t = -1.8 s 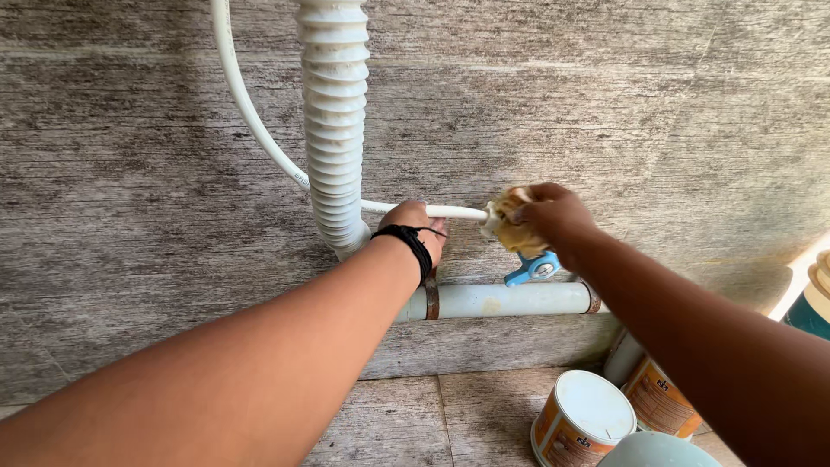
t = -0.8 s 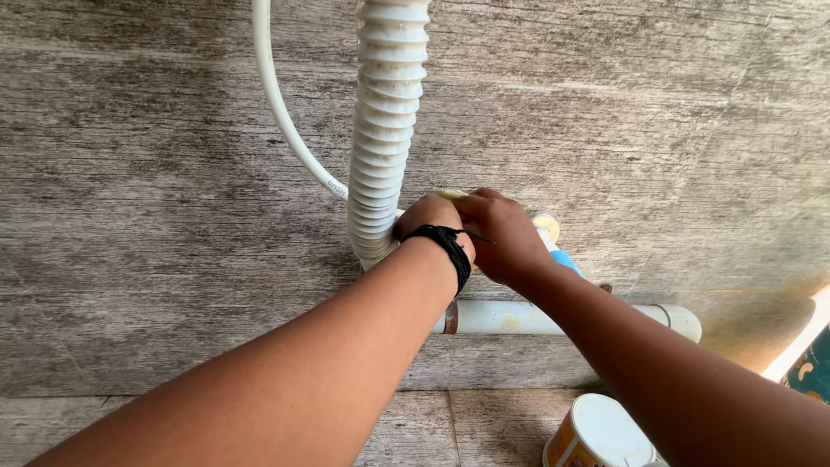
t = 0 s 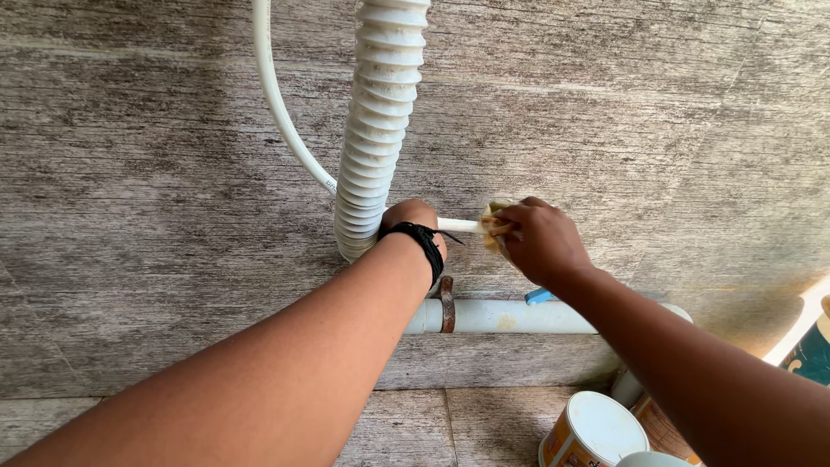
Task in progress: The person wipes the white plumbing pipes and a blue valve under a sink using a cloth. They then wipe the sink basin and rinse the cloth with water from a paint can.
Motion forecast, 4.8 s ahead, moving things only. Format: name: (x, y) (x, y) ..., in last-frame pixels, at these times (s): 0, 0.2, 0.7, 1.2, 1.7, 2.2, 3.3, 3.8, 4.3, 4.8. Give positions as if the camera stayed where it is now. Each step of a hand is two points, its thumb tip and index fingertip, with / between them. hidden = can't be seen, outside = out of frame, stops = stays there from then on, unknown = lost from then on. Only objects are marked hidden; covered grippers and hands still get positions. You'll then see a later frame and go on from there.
yellow cloth: (495, 226) (472, 223) (490, 229) (477, 227) (447, 225) (436, 210) (468, 230) (489, 229) (494, 228) (460, 230)
left hand: (420, 210)/(421, 217) (419, 211)/(421, 218) (419, 215)/(420, 222) (421, 219)/(424, 226) (431, 232)/(430, 238) (419, 228)/(419, 233) (425, 230)/(432, 231) (421, 228)/(421, 229) stops
right hand: (496, 231)/(494, 221) (476, 229)/(473, 215) (499, 231)/(492, 220) (490, 233)/(475, 218) (457, 240)/(444, 224) (443, 252)/(433, 228) (487, 249)/(467, 219) (507, 244)/(489, 217) (511, 242)/(494, 216) (483, 245)/(463, 221)

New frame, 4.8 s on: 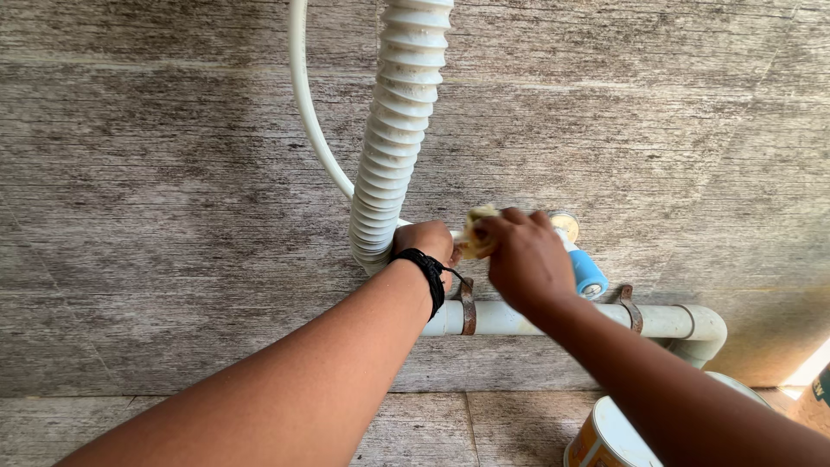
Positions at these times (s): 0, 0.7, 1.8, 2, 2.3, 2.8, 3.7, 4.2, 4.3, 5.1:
yellow cloth: (477, 232) (509, 233) (491, 232) (500, 233) (466, 232) (454, 229) (464, 230) (509, 237) (476, 233) (464, 237)
right hand: (501, 247)/(480, 223) (518, 241)/(502, 218) (507, 234)/(489, 211) (513, 240)/(498, 216) (480, 243)/(465, 220) (466, 249)/(456, 223) (474, 243)/(462, 218) (514, 232)/(501, 216) (484, 235)/(469, 216) (475, 239)/(458, 222)

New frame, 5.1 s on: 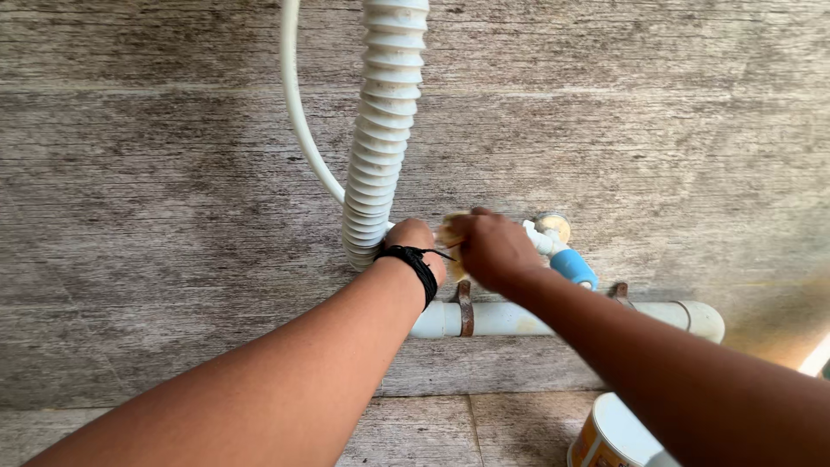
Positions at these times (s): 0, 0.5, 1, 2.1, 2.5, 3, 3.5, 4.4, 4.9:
yellow cloth: (454, 239) (430, 220) (444, 229) (501, 238) (534, 221) (550, 247) (547, 244) (548, 232) (553, 237)
right hand: (464, 240)/(448, 224) (430, 254)/(419, 234) (459, 244)/(444, 236) (504, 238)/(493, 226) (552, 222)/(552, 198) (559, 239)/(560, 231) (551, 246)/(554, 233) (551, 226)/(559, 218) (555, 232)/(562, 222)

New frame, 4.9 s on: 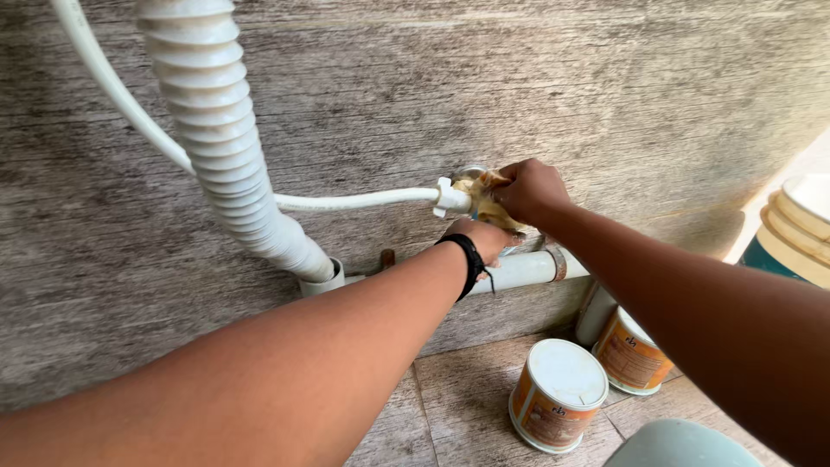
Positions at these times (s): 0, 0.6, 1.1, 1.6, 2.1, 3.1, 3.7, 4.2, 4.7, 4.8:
left hand: (521, 233)/(501, 240) (521, 251)/(520, 238) (507, 244)/(519, 228) (529, 241)/(521, 240) (508, 245)/(521, 233) (496, 252)/(528, 231) (501, 255)/(529, 237) (508, 247)/(525, 236) (529, 225)/(518, 247) (527, 222)/(518, 238)
right hand: (489, 194)/(495, 181) (497, 200)/(496, 184) (496, 195)/(496, 180) (494, 191)/(495, 175) (484, 194)/(484, 178) (486, 192)/(488, 175) (495, 197)/(498, 187) (491, 199)/(492, 195) (495, 191)/(492, 197) (504, 198)/(488, 210)

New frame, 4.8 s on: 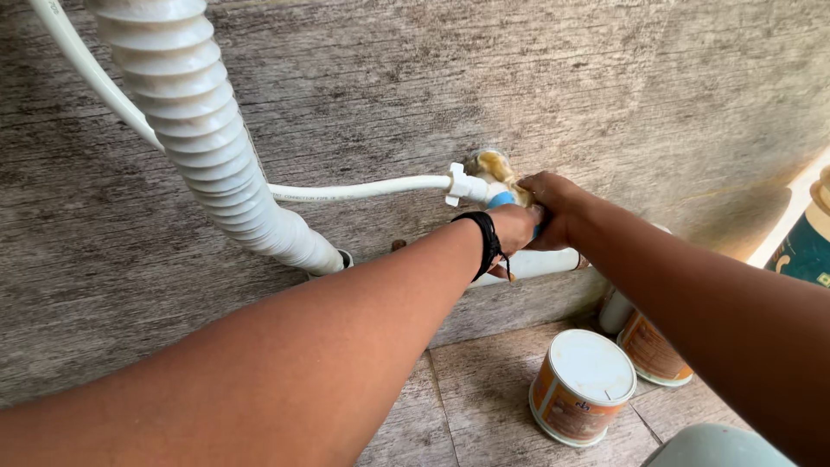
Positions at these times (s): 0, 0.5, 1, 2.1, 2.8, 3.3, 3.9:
yellow cloth: (502, 176) (478, 171) (523, 176) (504, 186) (513, 176) (509, 180) (507, 188)
left hand: (539, 215)/(530, 231) (540, 213)/(530, 212) (553, 204)/(539, 221) (539, 231)/(547, 214) (543, 223)/(540, 218) (542, 220)/(520, 218) (520, 242)/(545, 219)
right hand: (515, 189)/(498, 203) (484, 172)/(487, 158) (507, 188)/(507, 198) (513, 181)/(518, 187) (506, 168)/(509, 157) (506, 172)/(511, 161) (500, 178)/(504, 166)

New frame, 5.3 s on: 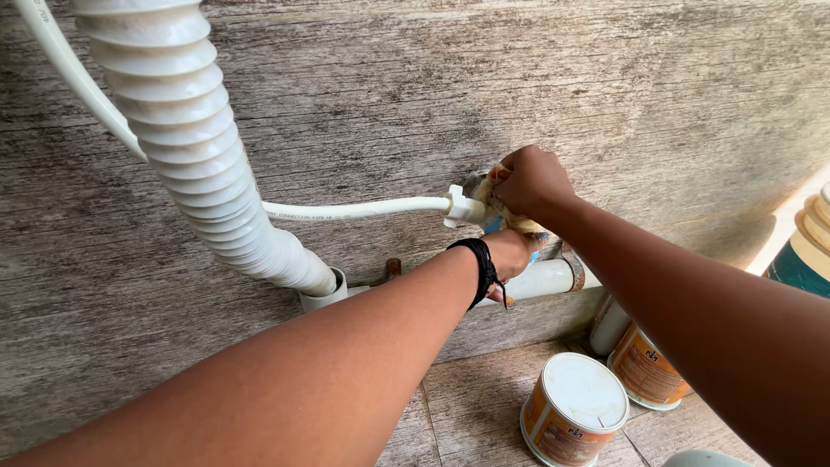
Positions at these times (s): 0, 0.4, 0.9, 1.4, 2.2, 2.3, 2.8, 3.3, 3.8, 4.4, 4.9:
yellow cloth: (501, 201) (503, 200) (502, 208) (493, 209) (483, 195) (485, 195) (483, 194) (480, 191) (486, 191) (484, 192) (517, 214)
left hand: (540, 241)/(526, 235) (538, 240)/(525, 240) (525, 257)/(539, 238) (530, 241)/(523, 245) (536, 237)/(525, 242) (537, 238)/(526, 243) (524, 254)/(532, 244) (534, 231)/(522, 238) (531, 241)/(529, 236) (515, 249)/(531, 229) (535, 231)/(518, 245)
right hand: (502, 192)/(502, 175) (510, 188)/(511, 180) (512, 202)/(510, 186) (492, 196)/(490, 181) (493, 199)/(490, 188) (495, 203)/(491, 193) (495, 202)/(487, 191) (496, 198)/(486, 188) (498, 200)/(490, 189) (492, 188)/(483, 174) (502, 215)/(497, 224)

